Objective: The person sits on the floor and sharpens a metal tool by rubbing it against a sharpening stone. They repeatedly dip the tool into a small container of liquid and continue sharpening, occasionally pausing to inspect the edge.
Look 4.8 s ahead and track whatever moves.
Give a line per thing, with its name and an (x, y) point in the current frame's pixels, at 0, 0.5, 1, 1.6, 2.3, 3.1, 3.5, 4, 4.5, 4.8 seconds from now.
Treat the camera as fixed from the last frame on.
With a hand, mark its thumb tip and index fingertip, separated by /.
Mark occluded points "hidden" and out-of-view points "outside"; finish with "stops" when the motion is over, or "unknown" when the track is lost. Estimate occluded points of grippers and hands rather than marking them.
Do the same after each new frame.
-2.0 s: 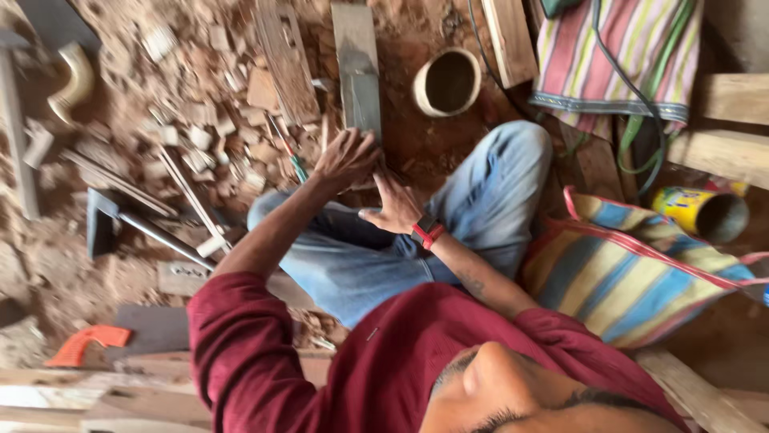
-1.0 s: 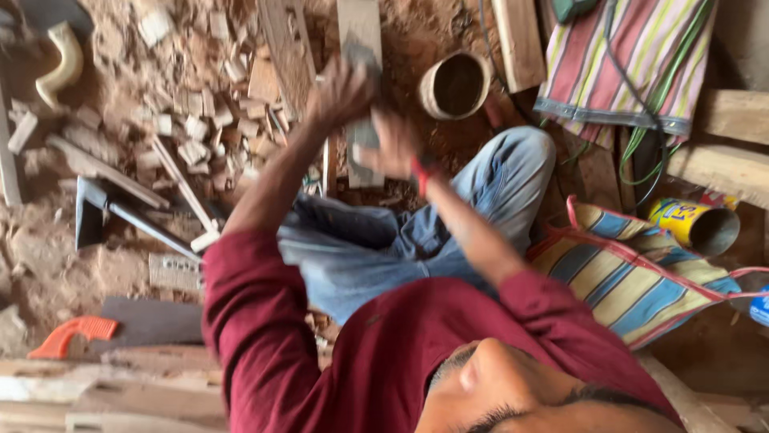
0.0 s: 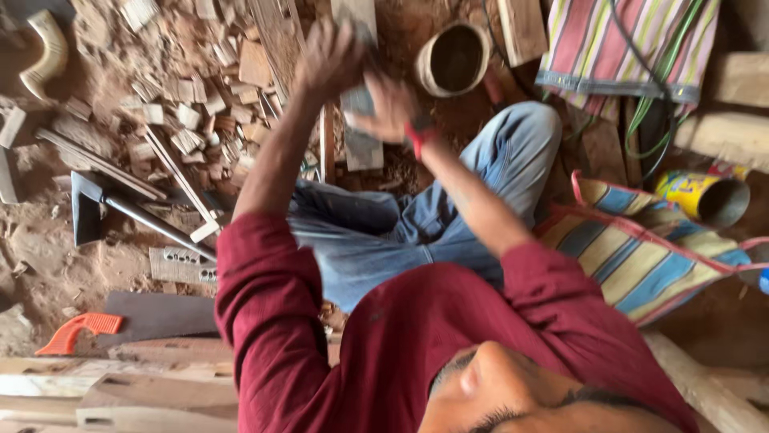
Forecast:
metal planer blade in sharpening holder: (356, 58) (360, 93) (369, 134) (355, 76) (378, 105) (337, 79) (314, 65) (272, 98) (324, 118) (352, 139)
left hand: (369, 79)/(366, 40) (371, 87)/(369, 64) (369, 136)/(382, 111) (375, 86)/(378, 62) (391, 97)/(397, 69) (389, 49)/(381, 2) (322, 51)/(282, 32) (247, 111)/(266, 89) (289, 123)/(329, 102) (316, 134)/(357, 123)
right hand: (346, 133)/(362, 79) (353, 153)/(371, 96) (365, 169)/(379, 121) (365, 148)/(380, 121) (370, 150)/(383, 87) (340, 99)/(354, 55) (332, 143)/(348, 90) (376, 141)/(407, 81) (378, 153)/(414, 99) (378, 144)/(420, 97)

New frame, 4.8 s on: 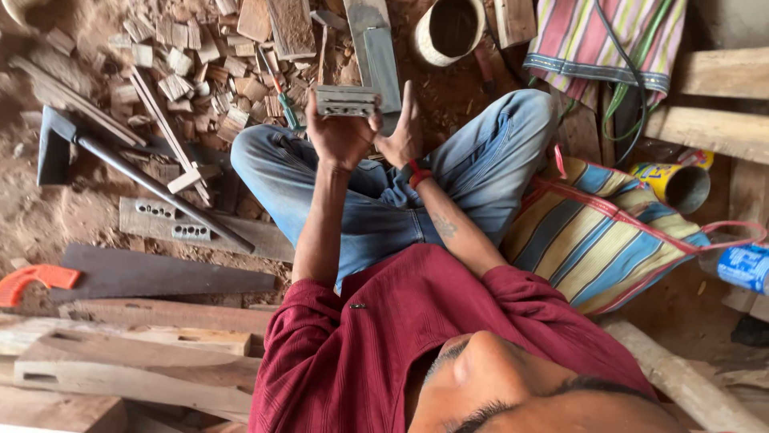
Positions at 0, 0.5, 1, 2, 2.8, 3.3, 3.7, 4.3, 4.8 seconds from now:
metal planer blade in sharpening holder: (346, 102) (372, 75) (372, 89) (368, 38) (374, 105) (374, 110) (374, 104) (369, 78) (366, 43)
left hand: (309, 94)/(352, 86) (386, 86)/(369, 59) (383, 109)/(374, 80) (377, 44)/(374, 10) (382, 96)/(387, 73) (384, 100)/(392, 76) (374, 91)/(379, 70) (377, 71)/(371, 35) (372, 61)/(376, 36)
right hand: (368, 120)/(414, 75) (404, 126)/(405, 79) (387, 150)/(391, 100) (371, 40)/(373, 30) (385, 104)/(381, 86) (382, 101)/(378, 85) (380, 89)/(378, 74) (380, 66)/(375, 55) (377, 51)/(371, 38)

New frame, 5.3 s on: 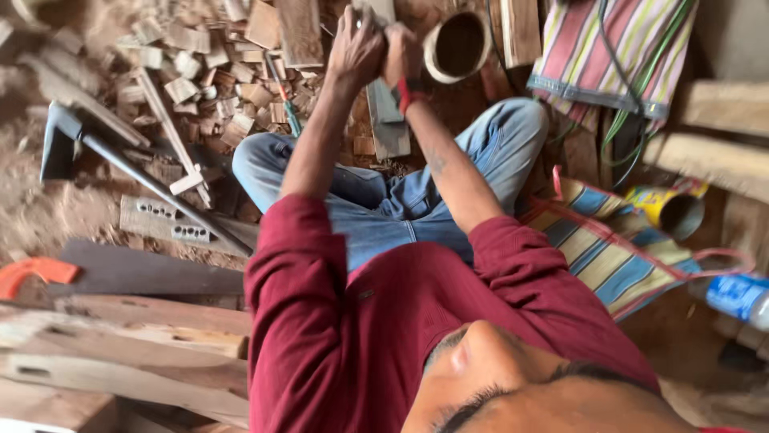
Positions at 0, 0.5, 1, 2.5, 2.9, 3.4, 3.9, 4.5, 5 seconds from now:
metal planer blade in sharpening holder: (375, 26) (312, 94) (329, 120) (337, 109) (382, 78) (383, 85) (385, 101) (380, 80) (376, 56)
left hand: (383, 46)/(383, 23) (277, 108)/(302, 82) (287, 132)/(329, 107) (318, 125)/(333, 100) (393, 87)/(385, 58) (389, 85)/(398, 63) (390, 102)/(394, 72) (390, 81)/(391, 49) (386, 77)/(391, 49)
right hand: (383, 37)/(375, 21) (400, 78)/(375, 80) (389, 79)/(379, 72) (365, 73)/(403, 48) (419, 87)/(426, 64) (392, 87)/(389, 66) (395, 88)/(390, 73) (388, 64)/(385, 45) (381, 60)/(383, 39)

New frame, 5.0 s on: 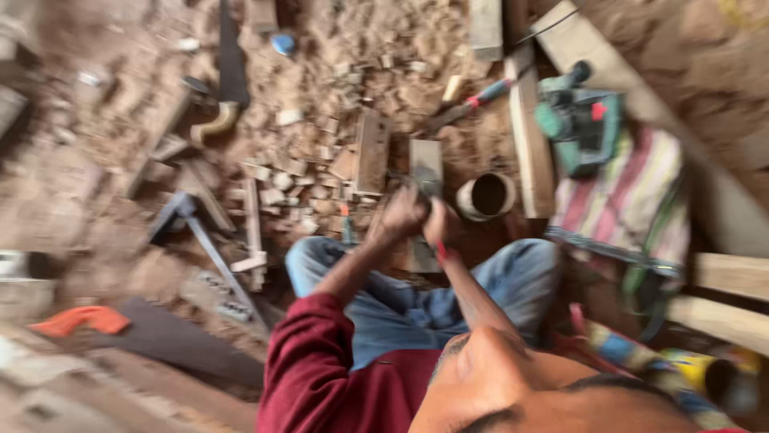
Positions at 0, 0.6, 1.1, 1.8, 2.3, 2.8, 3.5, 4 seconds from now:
metal planer blade in sharpening holder: (423, 198) (425, 180) (424, 177) (425, 231) (421, 223) (419, 224) (425, 188) (426, 187)
left hand: (428, 215)/(435, 196) (428, 203)/(429, 189) (423, 201)/(428, 182) (428, 231)/(431, 209) (425, 225)/(427, 208) (426, 236)/(432, 221) (432, 202)/(435, 183) (430, 201)/(428, 189)
right hand: (426, 201)/(430, 188) (433, 200)/(430, 190) (428, 201)/(425, 191) (431, 214)/(429, 197) (427, 218)/(423, 197) (429, 215)/(425, 195) (432, 206)/(426, 187) (435, 208)/(428, 189)

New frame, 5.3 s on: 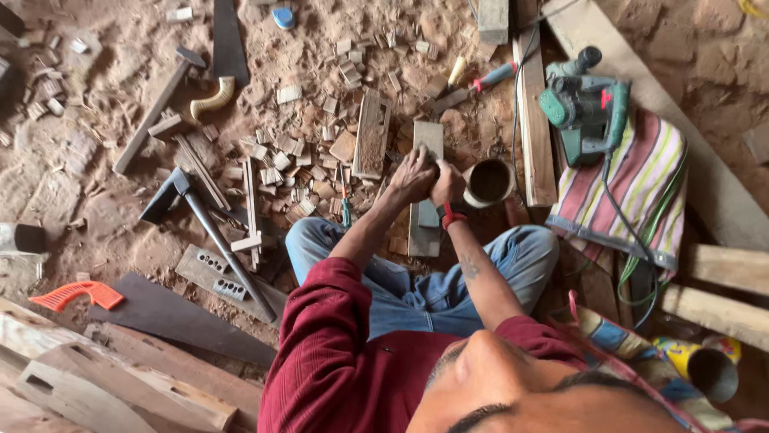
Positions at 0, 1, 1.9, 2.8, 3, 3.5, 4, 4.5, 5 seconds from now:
metal planer blade in sharpening holder: (429, 162) (428, 178) (428, 179) (430, 179) (429, 200) (428, 186) (428, 175) (428, 172) (427, 169)
left hand: (430, 186)/(432, 171) (438, 189)/(438, 171) (432, 186)/(435, 169) (431, 196)/(436, 180) (430, 201)/(428, 193) (431, 191)/(424, 186) (431, 187)/(433, 170) (432, 180)/(430, 168) (426, 195)/(428, 182)
right hand: (434, 179)/(432, 166) (438, 183)/(433, 168) (437, 188)/(433, 174) (439, 184)/(435, 169) (439, 187)/(435, 172) (437, 184)/(432, 172) (437, 182)/(430, 172) (439, 195)/(434, 180) (434, 188)/(431, 176)

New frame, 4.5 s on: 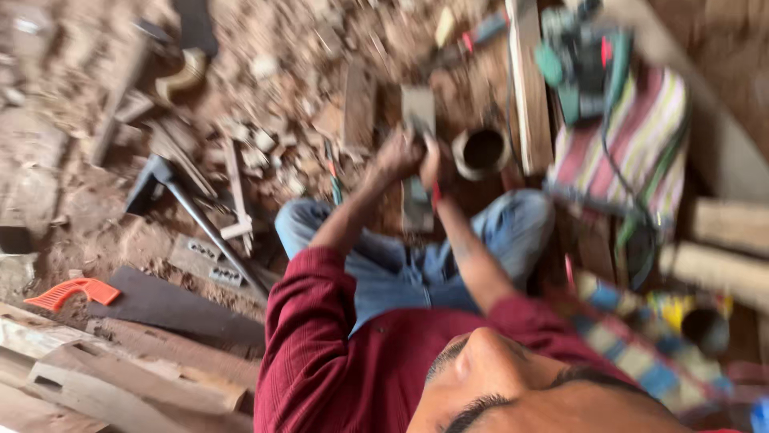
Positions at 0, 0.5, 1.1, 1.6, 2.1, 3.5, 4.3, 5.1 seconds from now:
metal planer blade in sharpening holder: (418, 142) (417, 138) (421, 181) (419, 188) (417, 176) (416, 164) (413, 192) (417, 172)
left hand: (423, 151)/(420, 138) (417, 166)/(419, 152) (425, 179)/(427, 158) (425, 178)/(426, 160) (424, 179)/(426, 157) (418, 172)/(422, 154) (413, 184)/(418, 167) (421, 167)/(422, 151)

